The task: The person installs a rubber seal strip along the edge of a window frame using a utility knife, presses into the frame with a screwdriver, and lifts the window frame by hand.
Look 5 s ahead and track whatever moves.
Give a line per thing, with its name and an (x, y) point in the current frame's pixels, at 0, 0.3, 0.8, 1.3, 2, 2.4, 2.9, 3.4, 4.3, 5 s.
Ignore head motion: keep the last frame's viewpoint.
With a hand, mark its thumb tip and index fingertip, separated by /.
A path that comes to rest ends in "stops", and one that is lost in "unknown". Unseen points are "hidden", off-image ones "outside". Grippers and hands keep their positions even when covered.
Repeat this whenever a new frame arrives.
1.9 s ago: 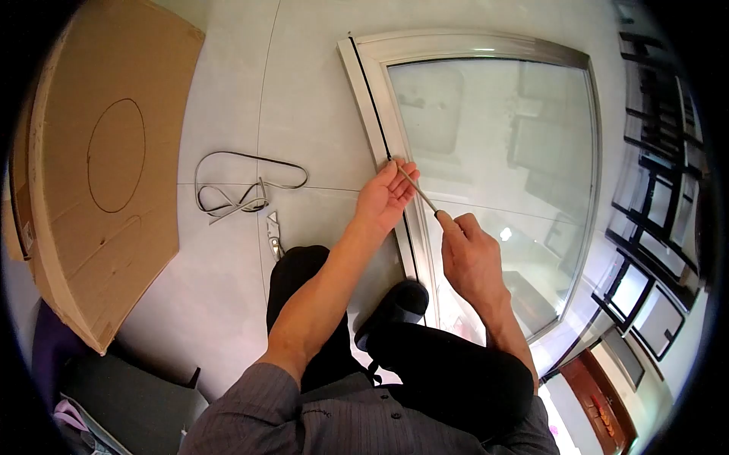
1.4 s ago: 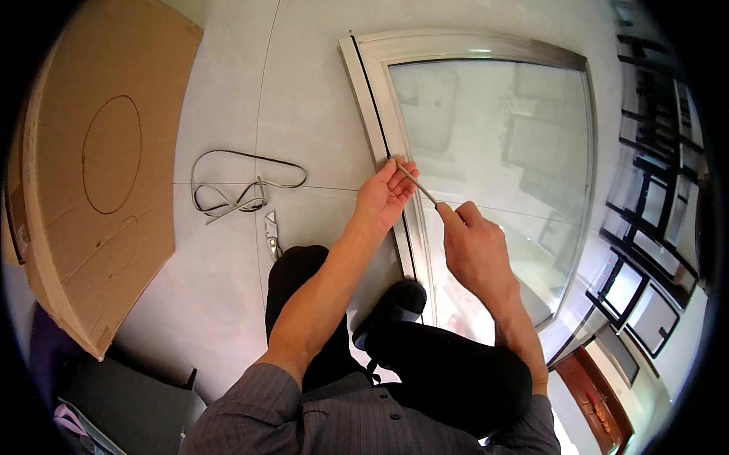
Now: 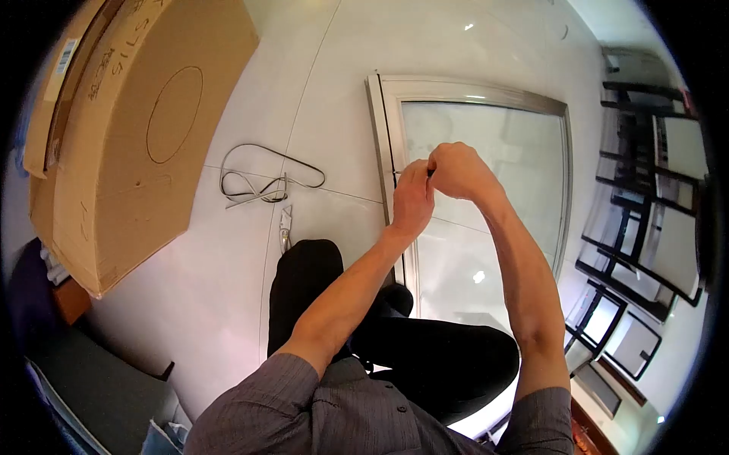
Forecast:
left hand: (433, 180)/(432, 165) (409, 178)/(407, 172) (408, 175)/(404, 173) (406, 174)/(407, 170) (388, 168)/(389, 161) (417, 168)/(427, 168) (418, 173)/(424, 173) (416, 171)/(422, 172) (417, 169)/(422, 177) (417, 167)/(425, 171)
right hand: (444, 177)/(440, 175) (437, 173)/(443, 173) (439, 187)/(442, 177) (444, 181)/(445, 172) (438, 181)/(440, 181) (432, 176)/(438, 175) (442, 191)/(438, 183) (445, 190)/(437, 177) (435, 180)/(426, 177) (436, 187)/(425, 176)

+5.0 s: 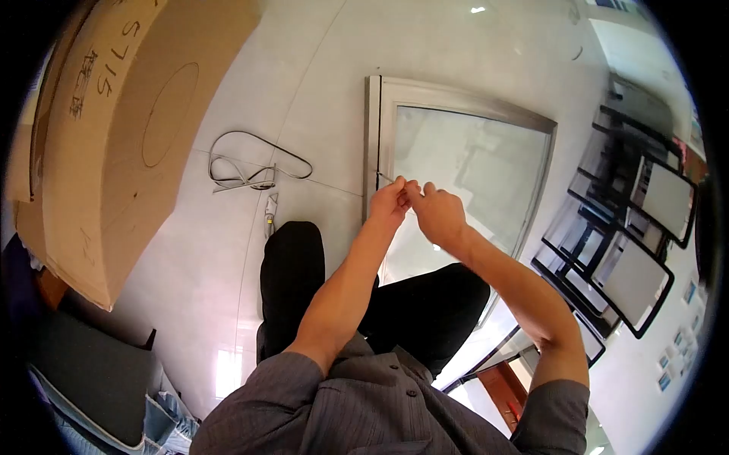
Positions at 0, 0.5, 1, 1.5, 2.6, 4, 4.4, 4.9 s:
right hand: (417, 205)/(409, 192) (419, 202)/(416, 188) (418, 204)/(409, 186) (416, 202)/(407, 183) (408, 199)/(403, 190) (407, 186)/(398, 182) (409, 187)/(399, 182) (414, 188)/(411, 191)

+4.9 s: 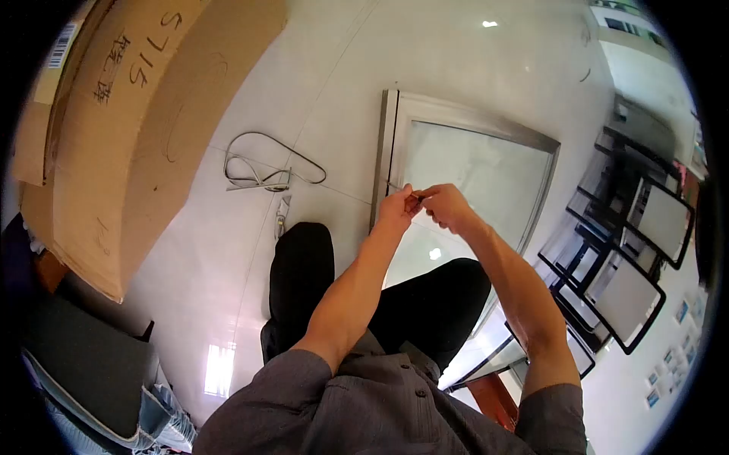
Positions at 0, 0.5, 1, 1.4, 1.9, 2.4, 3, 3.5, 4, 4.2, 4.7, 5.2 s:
right hand: (424, 200)/(420, 203) (421, 206)/(412, 201) (420, 202)/(410, 200) (416, 206)/(416, 191) (426, 199)/(420, 195) (422, 209)/(413, 206) (418, 218)/(417, 207) (419, 212)/(417, 207) (421, 206)/(414, 203) (422, 201)/(421, 201) (411, 215)/(413, 212) (417, 210)/(417, 208)

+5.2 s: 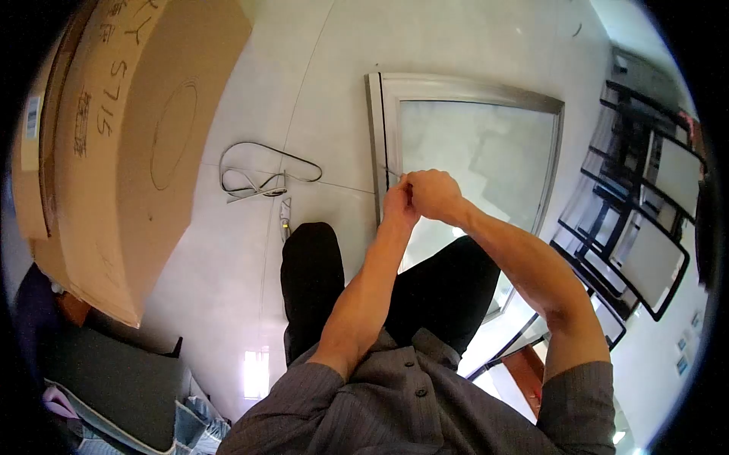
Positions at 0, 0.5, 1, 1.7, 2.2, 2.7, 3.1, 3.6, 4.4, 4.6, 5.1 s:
screwdriver with black handle: (408, 182) (414, 189) (407, 179) (419, 277) (418, 336) hidden hidden hidden hidden hidden hidden
metal-framed glass window: (475, 199) (475, 199) (475, 199) (475, 199) (475, 199) (475, 199) (475, 199) (475, 199) (451, 237) (451, 233) (442, 234)
left hand: (403, 174)/(414, 173) (409, 175)/(419, 176) (345, 178)/(351, 186) (258, 239)/(260, 251) (259, 236)/(257, 249) (260, 235)/(256, 253) (258, 230)/(255, 247) (372, 242)/(361, 244) (389, 294)/(371, 286) (393, 297)/(378, 289) (385, 293)/(379, 285)
right hand: (417, 195)/(417, 192) (425, 191)/(419, 188) (413, 179)/(412, 174) (418, 285)/(415, 281) (409, 343)/(409, 341) (378, 349)/(378, 346) (374, 365)/(373, 362) (381, 359)/(381, 356) (396, 358)/(391, 357) (396, 358)/(391, 357) (381, 363)/(377, 361)

